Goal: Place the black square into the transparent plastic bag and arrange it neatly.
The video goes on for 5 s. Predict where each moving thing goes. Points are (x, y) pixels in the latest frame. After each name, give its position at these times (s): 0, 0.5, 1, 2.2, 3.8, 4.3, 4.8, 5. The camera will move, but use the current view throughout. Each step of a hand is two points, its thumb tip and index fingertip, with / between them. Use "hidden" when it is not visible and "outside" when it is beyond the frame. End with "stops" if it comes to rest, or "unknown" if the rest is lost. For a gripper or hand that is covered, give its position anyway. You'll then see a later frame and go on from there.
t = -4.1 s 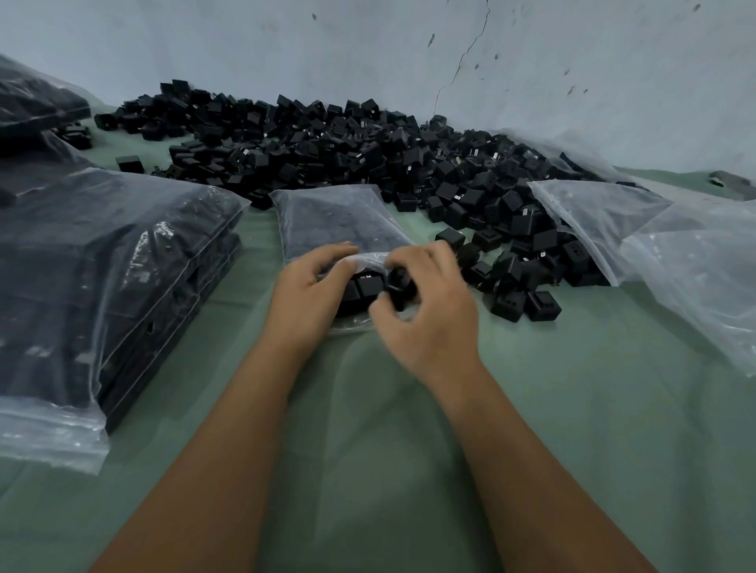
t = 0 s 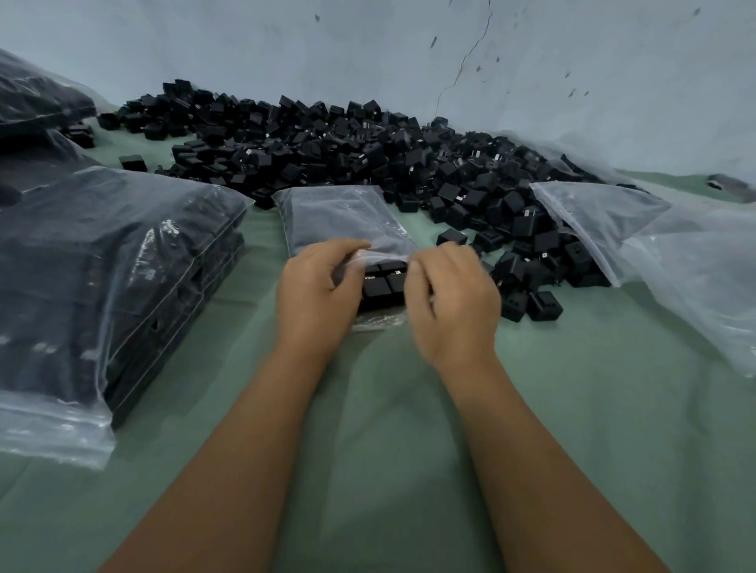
black plastic cube: hidden (486, 270) (391, 283) (373, 283) hidden hidden hidden hidden
left hand: (357, 257)/(369, 242) (360, 261)/(374, 259) (356, 259)/(369, 254) (352, 255)/(368, 249) (358, 259)/(371, 239) (359, 262)/(370, 240) (362, 254)/(375, 239) (362, 263)/(380, 254)
right hand: (424, 256)/(416, 268) (500, 282)/(494, 257) (387, 287)/(385, 259) (374, 297)/(389, 274) unknown

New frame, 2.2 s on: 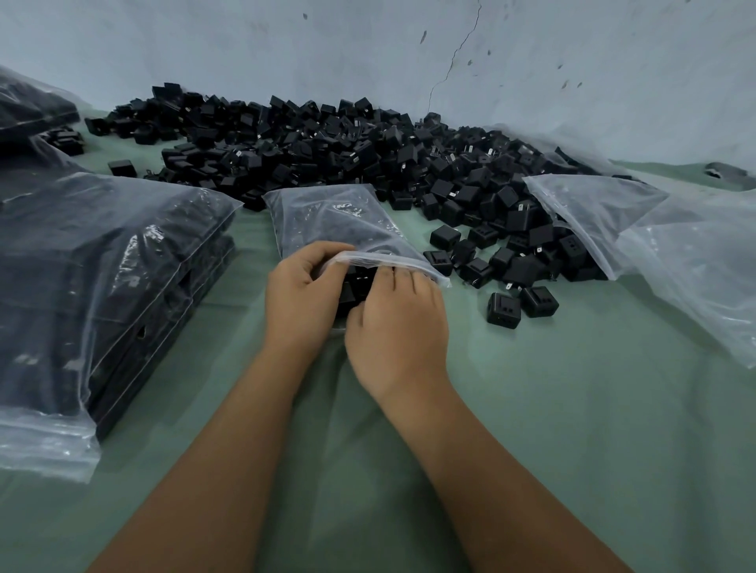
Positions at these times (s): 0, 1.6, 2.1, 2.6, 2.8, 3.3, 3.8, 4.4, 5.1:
transparent zip bag of black cubes: (343, 242) (330, 232) (333, 232) (336, 238) (343, 246) (347, 247) (342, 238) stops
black plastic cube: (503, 310) (503, 310) (503, 310) (503, 310) (491, 304) (463, 292) (396, 291) (383, 279) (393, 291)
left hand: (342, 255)/(357, 248) (347, 259)/(359, 238) (348, 262)/(359, 240) (350, 254)/(364, 238) (351, 262)/(369, 253) (351, 263)/(368, 262) (355, 258)/(368, 252) stops

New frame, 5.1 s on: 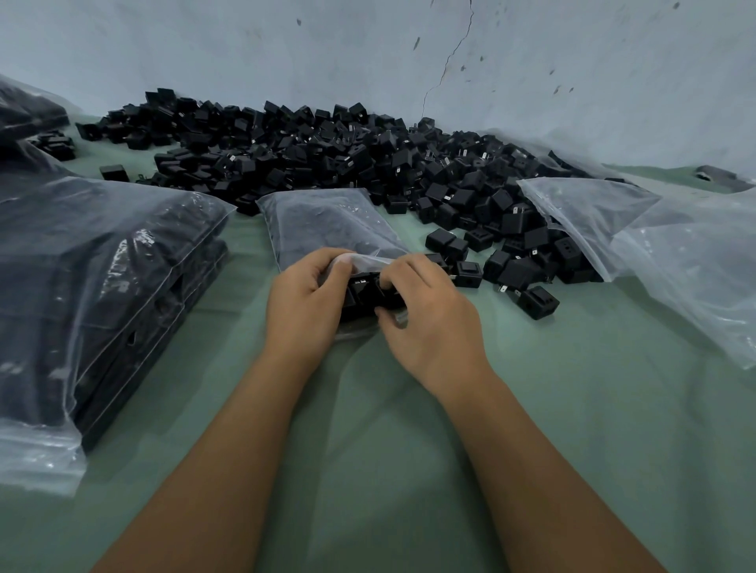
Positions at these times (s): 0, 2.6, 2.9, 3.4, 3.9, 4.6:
black plastic cube: (537, 302) (537, 302) (537, 302) (474, 279) (499, 257) (372, 278)
right hand: (382, 310)/(382, 283) (343, 283)/(341, 286) (401, 268)/(395, 274) (474, 294)/(483, 248) (485, 265)/(505, 236) (373, 298)/(360, 274)

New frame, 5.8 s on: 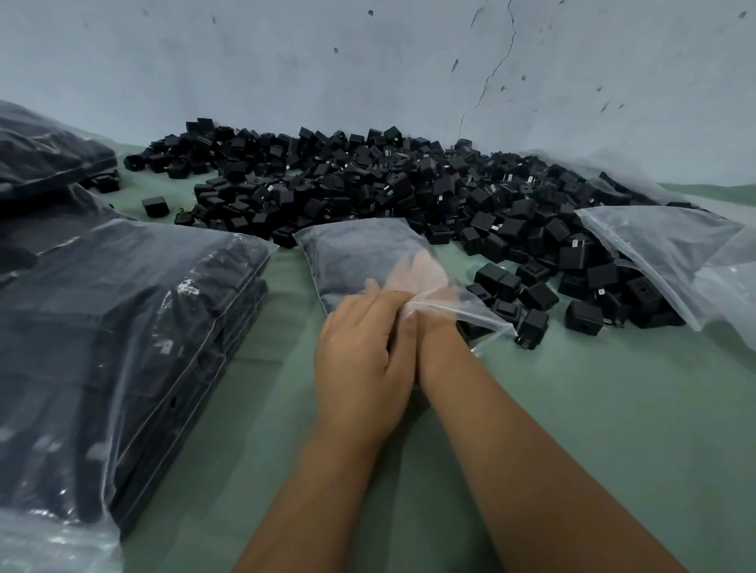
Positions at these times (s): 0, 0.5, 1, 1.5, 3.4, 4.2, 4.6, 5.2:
transparent zip bag of black cubes: (382, 272) (381, 274) (377, 276) (393, 292) (389, 283) (381, 277) (394, 290) (395, 290)
left hand: (403, 306)/(410, 303) (403, 305)/(411, 305) (400, 301)/(408, 302) (393, 303)/(407, 309) (404, 310)/(405, 314) (405, 313)/(406, 316) (393, 305)/(402, 313) (383, 299)/(400, 309)

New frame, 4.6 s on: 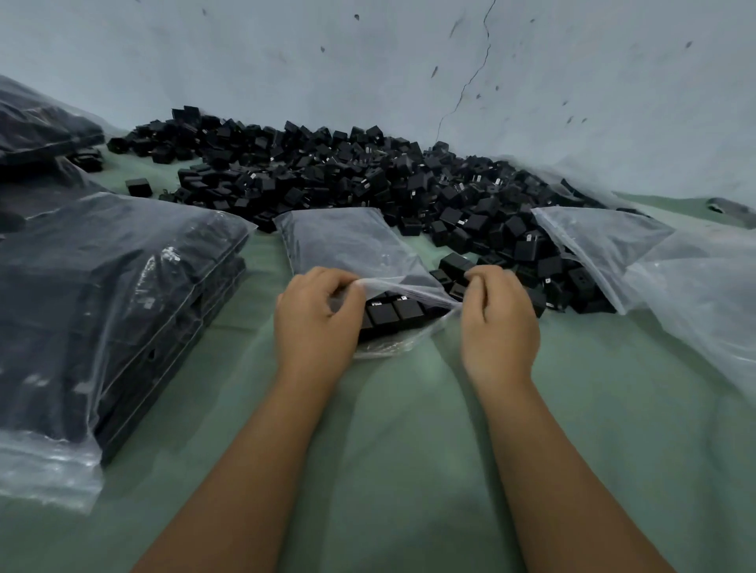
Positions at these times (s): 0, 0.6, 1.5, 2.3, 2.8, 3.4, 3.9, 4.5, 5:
black plastic cube: (461, 293) (465, 291) (372, 302) hidden hidden hidden hidden hidden hidden
black plastic cube: (535, 301) (535, 301) (535, 301) (535, 301) (535, 301) (512, 299) (492, 297) (479, 309) (473, 302)
right hand: (479, 279)/(465, 274) (456, 293)/(451, 274) (384, 329)/(368, 327) (373, 307)/(364, 295) unknown

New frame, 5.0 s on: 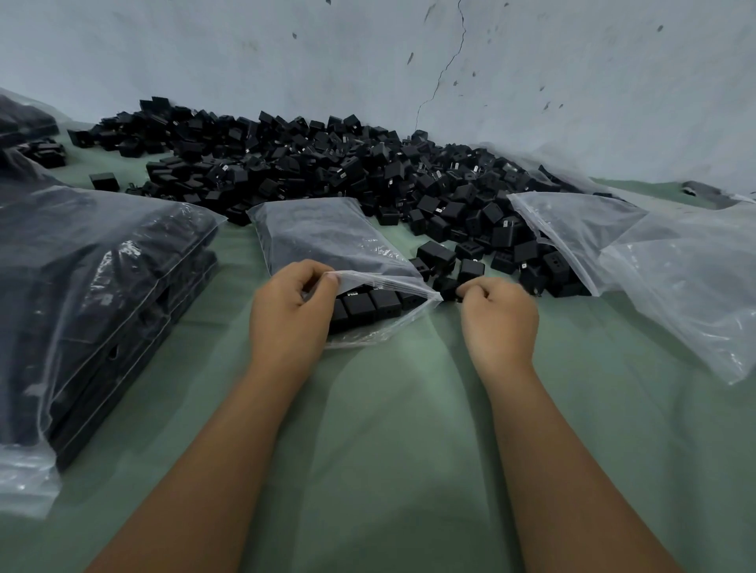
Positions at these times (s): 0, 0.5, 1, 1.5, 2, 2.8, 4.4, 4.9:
transparent zip bag of black cubes: (333, 258) (328, 246) (327, 246) (325, 248) (321, 246) (332, 257) (325, 250) (324, 248)
black plastic cube: (449, 288) (359, 297) (353, 293) hidden hidden hidden hidden hidden
black plastic cube: (471, 271) (471, 271) (471, 271) (471, 271) (471, 271) (466, 261) (358, 301) hidden
left hand: (329, 272)/(340, 285) (331, 258)/(342, 254) (335, 258)/(343, 251) (339, 281)/(345, 284) (341, 272)/(346, 278) (334, 274)/(341, 291) (340, 273)/(346, 265) (341, 281)/(345, 269)
right hand: (481, 296)/(461, 298) (381, 298)/(363, 282) (366, 306)/(349, 281) (337, 289)/(342, 295) (354, 282)/(344, 284) (470, 246)/(465, 272) (357, 303)/(359, 310) (341, 284)/(338, 295)

